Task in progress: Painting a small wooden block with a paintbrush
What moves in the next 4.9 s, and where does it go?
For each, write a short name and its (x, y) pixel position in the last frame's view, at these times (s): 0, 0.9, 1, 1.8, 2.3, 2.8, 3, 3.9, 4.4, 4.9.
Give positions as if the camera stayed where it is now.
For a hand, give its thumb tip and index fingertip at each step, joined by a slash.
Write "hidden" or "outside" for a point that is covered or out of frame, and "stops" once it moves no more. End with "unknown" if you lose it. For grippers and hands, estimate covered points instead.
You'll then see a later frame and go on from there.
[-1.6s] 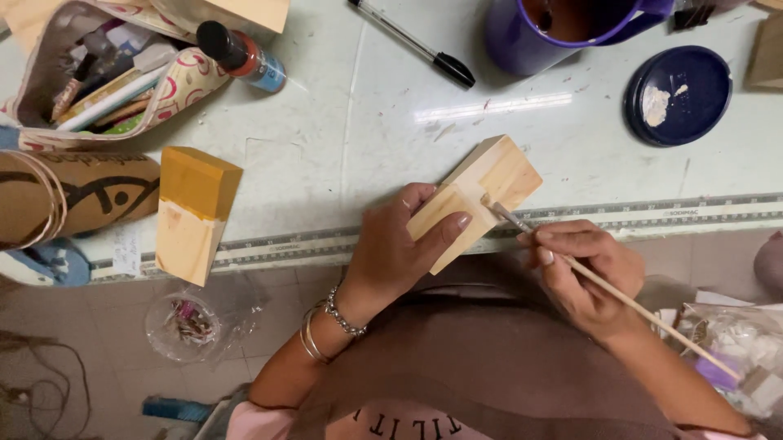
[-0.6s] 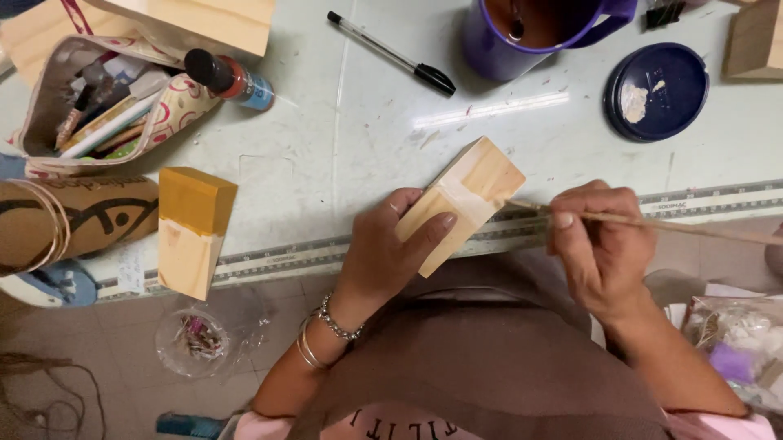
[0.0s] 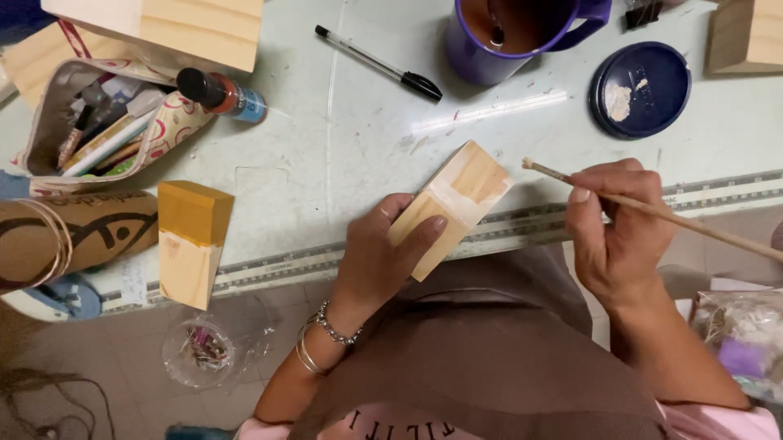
small wooden block partly painted cream: (451, 208) (457, 213) (458, 213) (463, 214) stops
long wooden-handled paintbrush: (655, 211) outside outside (775, 45) (711, 154) (657, 227) (629, 287) (633, 277) (613, 306) (620, 285)
left hand: (439, 223)/(425, 213) (447, 233)/(425, 217) (448, 232)/(426, 217) (453, 235)/(430, 223) (454, 231)/(431, 218) (454, 231)/(431, 218) (454, 232)/(430, 219) (458, 231)/(433, 219) stops
right hand: (584, 193)/(585, 186) (752, 91)/(738, 95) (729, 101)/(712, 99) (678, 75)/(668, 82) (677, 143)/(675, 143) (581, 207)/(579, 201) (555, 232)/(562, 226) (539, 248)/(541, 262) (508, 249)/(524, 261) (543, 219)/(553, 240)

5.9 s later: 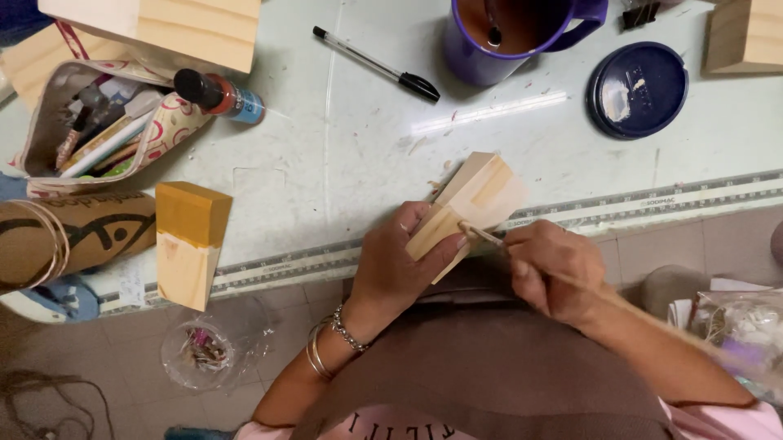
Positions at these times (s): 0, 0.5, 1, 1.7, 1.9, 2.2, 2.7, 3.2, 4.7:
long wooden-handled paintbrush: (612, 301) (768, 125) (756, 71) (624, 235) (635, 222) (636, 254) (621, 307) (640, 256) (631, 207)
right hand: (519, 255)/(520, 253) (734, 115)/(739, 122) (697, 66)/(696, 74) (564, 218)/(558, 213) (553, 205)/(554, 202) (558, 224)/(553, 224) (530, 245)/(539, 259) (558, 219)/(552, 225) (551, 183)/(552, 196)

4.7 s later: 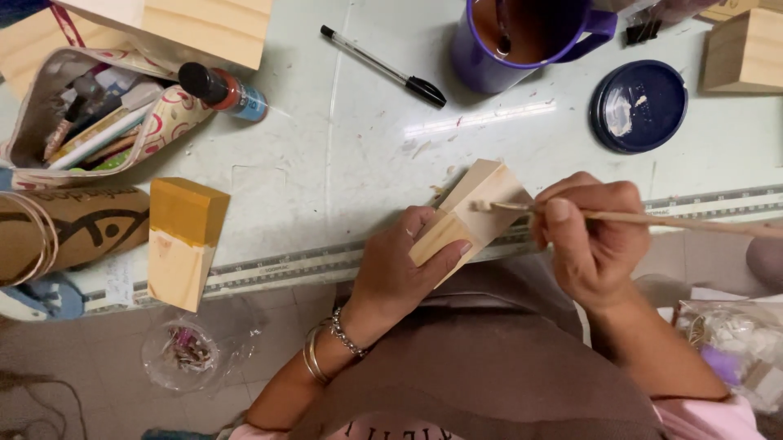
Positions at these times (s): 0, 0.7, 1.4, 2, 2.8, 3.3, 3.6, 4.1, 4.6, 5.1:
small wooden block partly painted cream: (470, 221) (471, 221) (467, 222) (465, 218) (450, 224) stops
long wooden-handled paintbrush: (636, 219) (655, 213) (766, 119) outside outside (752, 222) (765, 183) (729, 154) (704, 150) (753, 163)
cream paint pouch: hidden hidden outside outside (679, 200) (656, 182) (678, 162) (660, 167) (645, 167) (677, 162)
left hand: (468, 243)/(439, 216) (464, 247)/(438, 228) (461, 245)/(435, 230) (457, 241)/(425, 221) (690, 183)/(674, 144) (668, 149)/(651, 159) (639, 176)/(613, 183) (605, 200)/(603, 203) (602, 203)/(602, 204) (617, 200)/(605, 209)
right hand: (558, 193)/(558, 206) (568, 183)/(575, 187) (739, 105)/(733, 109) (775, 75)/outside (766, 166)/outside (676, 170)/(709, 157) (675, 141)/(728, 144) (645, 120)/(704, 120) (629, 114)/(677, 135) (681, 110)/(734, 113)

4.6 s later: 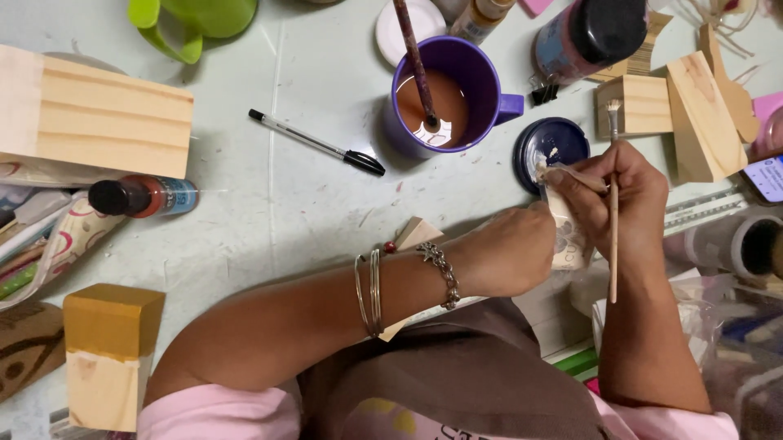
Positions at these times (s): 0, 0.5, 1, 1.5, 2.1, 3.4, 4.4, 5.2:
small wooden block partly painted cream: (407, 280) (407, 280) (407, 280) (407, 280) (414, 280) (434, 255) (452, 278) (451, 280)
long wooden-handled paintbrush: (613, 202) (652, 216) (639, 157) (624, 91) (716, 226) (662, 202) (622, 322) (609, 350)
cream paint pouch: (570, 220) (595, 222) (588, 161) (579, 87) (554, 78) (554, 78) hidden hidden
left hand: (540, 247)/(540, 247) (552, 248)/(543, 257) (572, 283)/(553, 203) (427, 363)/(360, 275) (411, 324)/(371, 283) (419, 290)/(414, 270) (442, 307)/(422, 311) (442, 306)/(424, 306)
right hand: (548, 171)/(590, 190) (590, 171)/(630, 174) unknown

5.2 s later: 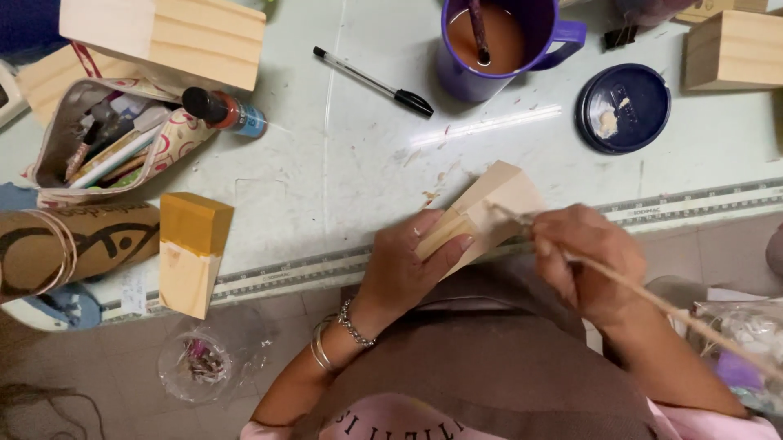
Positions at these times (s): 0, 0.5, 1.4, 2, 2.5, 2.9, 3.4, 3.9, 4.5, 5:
long wooden-handled paintbrush: (639, 291) (641, 272) (654, 262) (651, 280) (640, 315) (726, 147) (727, 131) (640, 302) (656, 274) (666, 263)
right hand: (541, 238)/(547, 231) (549, 227)/(549, 221) (571, 221)/(580, 215) (581, 242)/(581, 244) (556, 257)/(556, 255) (698, 136)/(705, 140) (680, 115)/(671, 126) (561, 255)/(554, 261) (577, 233)/(571, 242) (592, 229)/(584, 241)

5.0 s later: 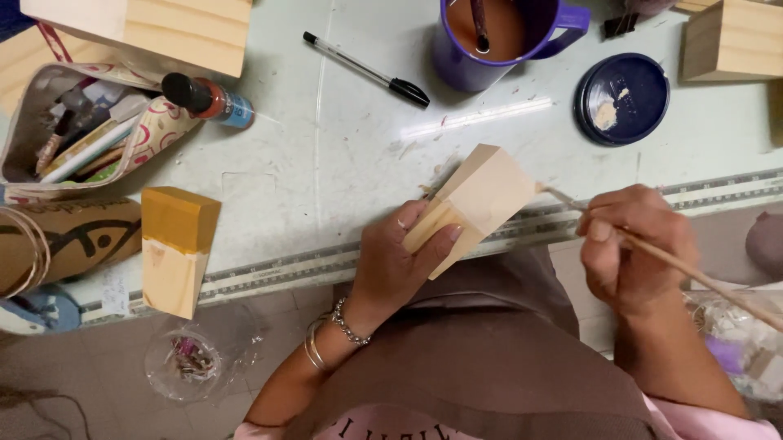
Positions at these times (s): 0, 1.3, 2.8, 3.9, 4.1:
long wooden-handled paintbrush: (667, 258) (593, 327) (615, 319) (664, 239) (632, 310)
right hand: (592, 224)/(583, 236) (569, 256)/(563, 252) (525, 262)/(530, 275) (594, 201)/(590, 206) (552, 254)/(558, 273)

